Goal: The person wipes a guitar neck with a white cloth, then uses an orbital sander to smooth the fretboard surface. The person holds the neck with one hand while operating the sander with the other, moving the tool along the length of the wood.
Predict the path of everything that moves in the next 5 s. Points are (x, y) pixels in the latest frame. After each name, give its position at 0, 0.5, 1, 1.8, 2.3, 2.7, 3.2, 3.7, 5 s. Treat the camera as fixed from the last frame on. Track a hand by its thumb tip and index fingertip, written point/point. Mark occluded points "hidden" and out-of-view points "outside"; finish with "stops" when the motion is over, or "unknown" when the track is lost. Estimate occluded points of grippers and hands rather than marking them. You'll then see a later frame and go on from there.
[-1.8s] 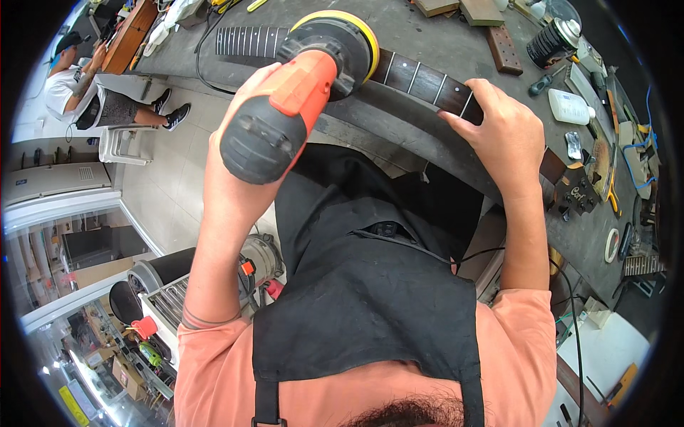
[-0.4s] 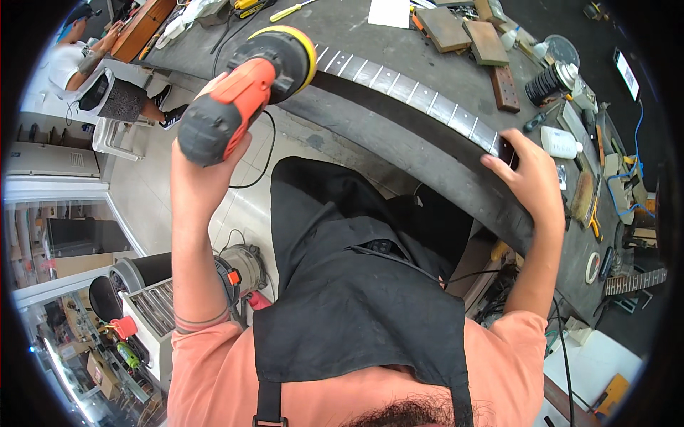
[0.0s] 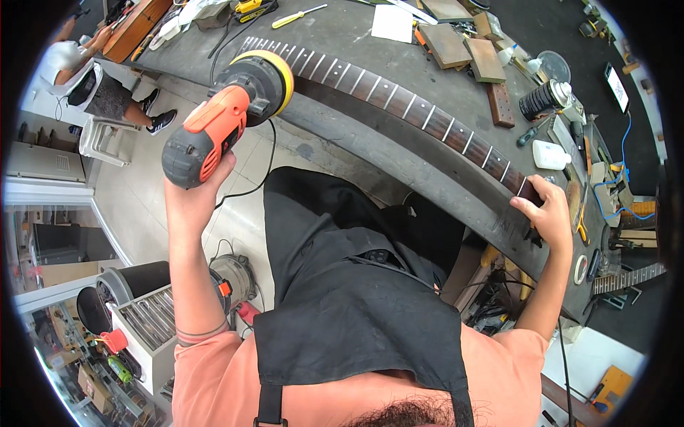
orange and black orbital sander: (227, 113) (263, 99) (281, 100) (288, 107) (294, 113) (306, 108) (308, 109) (318, 129) (345, 147)
guitar neck with dark fretboard: (411, 108) (391, 108) (392, 109) (394, 105) (394, 105) (403, 116) (407, 115) (406, 111) (420, 120)
left hand: (229, 153)/(218, 125) (266, 143)/(252, 107) (283, 139)/(274, 110) (285, 147)/(277, 117) (293, 147)/(286, 113) (302, 150)/(294, 121) (301, 158)/(296, 121) (309, 173)/(310, 119) (330, 191)/(342, 133)
right hand: (514, 202)/(529, 188) (474, 177)/(495, 160) (473, 177)/(493, 160) (475, 173)/(495, 155) (474, 172)/(494, 156) (472, 176)/(493, 159) (472, 172)/(493, 156) stops

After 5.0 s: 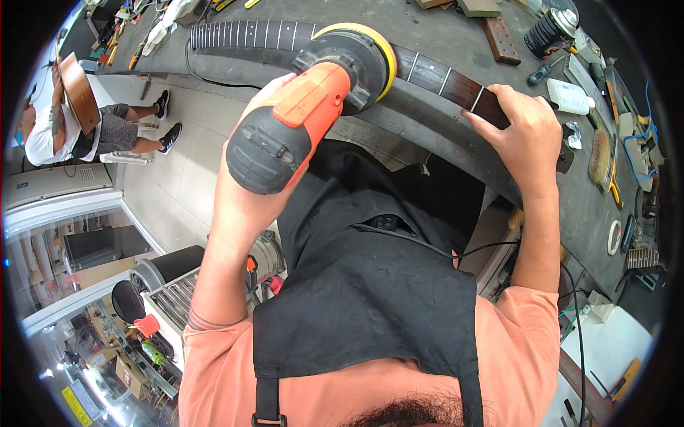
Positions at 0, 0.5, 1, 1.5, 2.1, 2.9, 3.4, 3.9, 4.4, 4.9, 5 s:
orange and black orbital sander: (310, 102) (325, 80) (318, 75) (330, 117) (350, 100) (358, 121) (234, 102) (228, 100) (280, 90) (310, 88) (307, 81)
guitar neck with dark fretboard: (404, 64) (424, 76) (414, 75) (417, 68) (437, 83) (441, 83) (393, 57) (381, 55) (373, 52) (372, 57) (375, 59)
left hand: (305, 151)/(300, 89) (319, 124)/(312, 78) (318, 123)/(308, 78) (325, 158)/(319, 89) (339, 150)/(344, 83) (349, 174)/(344, 95) (244, 153)/(230, 131) (236, 145)/(230, 126) (281, 131)/(264, 90) (306, 132)/(306, 69) (302, 130)/(300, 68)
right hand: (472, 112)/(494, 96) (471, 115)/(494, 100) (471, 116)/(493, 103) (469, 111)/(493, 96) (469, 117)/(491, 97) (467, 114)/(491, 95) (496, 127)/(510, 101) (506, 140)/(521, 114) (449, 99)/(461, 75) stops

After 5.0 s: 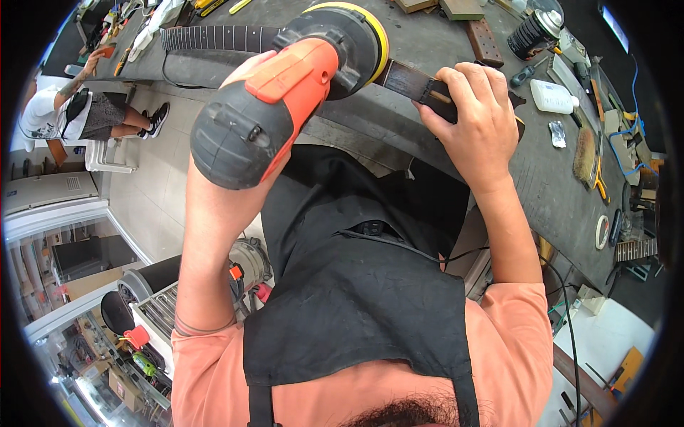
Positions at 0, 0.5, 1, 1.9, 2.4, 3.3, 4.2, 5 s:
orange and black orbital sander: (291, 88) (297, 105) (302, 118) (293, 88) (323, 110) (325, 124) (337, 118) (301, 113)
left hand: (285, 137)/(284, 75) (291, 150)/(288, 89) (297, 159)/(290, 94) (290, 141)/(289, 78) (322, 159)/(317, 83) (323, 179)/(318, 107) (336, 156)/(326, 115) (312, 152)/(301, 107)

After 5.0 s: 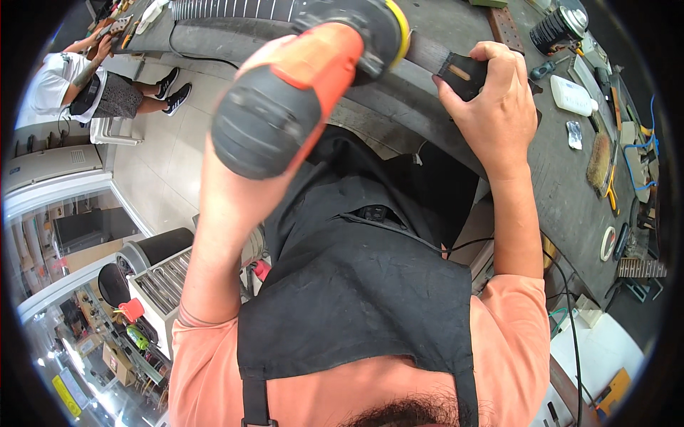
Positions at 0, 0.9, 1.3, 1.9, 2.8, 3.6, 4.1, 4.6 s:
orange and black orbital sander: (308, 79) (355, 77) (347, 81) (353, 97) (345, 111) (339, 84) (339, 96) (334, 74)
guitar neck with dark fretboard: (369, 30) (367, 32) (371, 32) (379, 34) (382, 33) (384, 33) (378, 34) (371, 32)
left hand: (316, 121)/(308, 72) (317, 132)/(327, 70) (351, 125)/(356, 65) (352, 125)/(347, 76) (342, 151)/(336, 61) (341, 123)/(337, 81) (342, 125)/(338, 78) (329, 130)/(323, 86)

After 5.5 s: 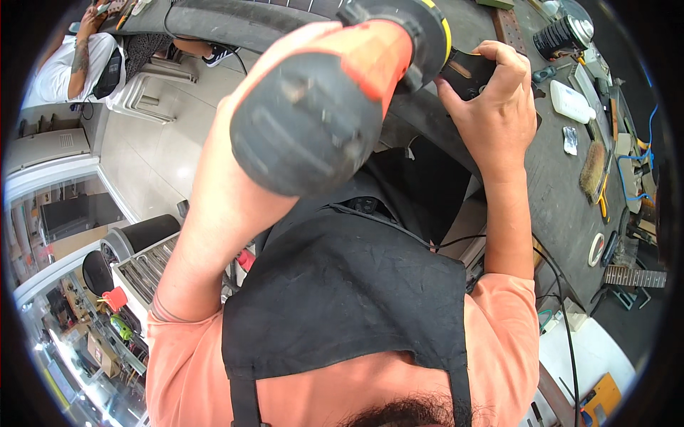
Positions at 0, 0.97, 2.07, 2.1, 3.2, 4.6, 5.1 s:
orange and black orbital sander: (340, 83) (315, 89) (346, 76) (343, 72) (252, 33) (171, 51) (196, 41)
guitar neck with dark fretboard: (374, 21) (370, 20) (370, 20) (371, 20) (378, 22) (473, 83) (459, 93)
left hand: (350, 117)/(344, 64) (312, 130)/(299, 48) (338, 105)/(328, 53) (340, 104)/(329, 50) (257, 74)/(225, 16) (175, 93)/(176, 75) (198, 80)/(193, 65)
right hand: (446, 80)/(485, 51) (445, 75)/(488, 49) (448, 76)/(486, 47) (448, 76)/(485, 47) (495, 113)/(510, 88) (421, 80)/(440, 47) (436, 107)/(461, 77)

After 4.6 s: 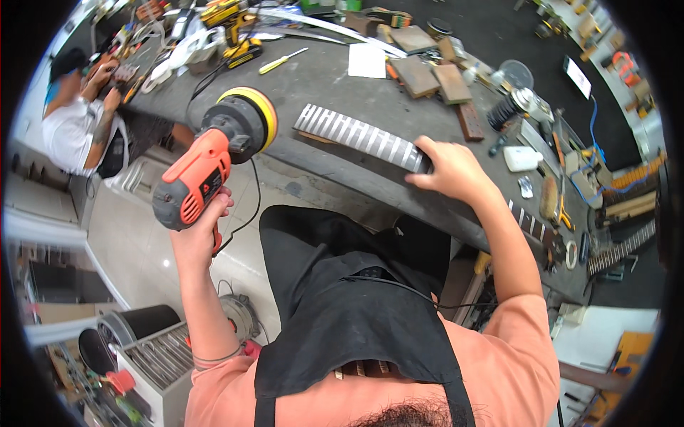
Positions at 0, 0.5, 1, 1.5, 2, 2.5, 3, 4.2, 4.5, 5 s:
orange and black orbital sander: (214, 155) (239, 150) (246, 134) (244, 129) (244, 123) (241, 119) (235, 124) (251, 126) (252, 117) (253, 120)
guitar neck with dark fretboard: (449, 174) (441, 184) (439, 186) (441, 187) (453, 195) (451, 192) (455, 189) (441, 185) stops
left hand: (221, 196)/(217, 178) (243, 188)/(235, 171) (245, 169)/(239, 151) (240, 170)/(235, 162) (238, 170)/(233, 132) (240, 166)/(235, 133) (236, 169)/(232, 141) (248, 165)/(235, 124) (250, 154)/(240, 125) (249, 158)/(242, 141)
right hand: (413, 180)/(422, 151) (425, 198)/(441, 172) (422, 198)/(437, 174) (418, 200)/(433, 174) (415, 198)/(431, 175) (412, 198)/(429, 171) (416, 195)/(433, 166) (423, 197)/(437, 171) stops

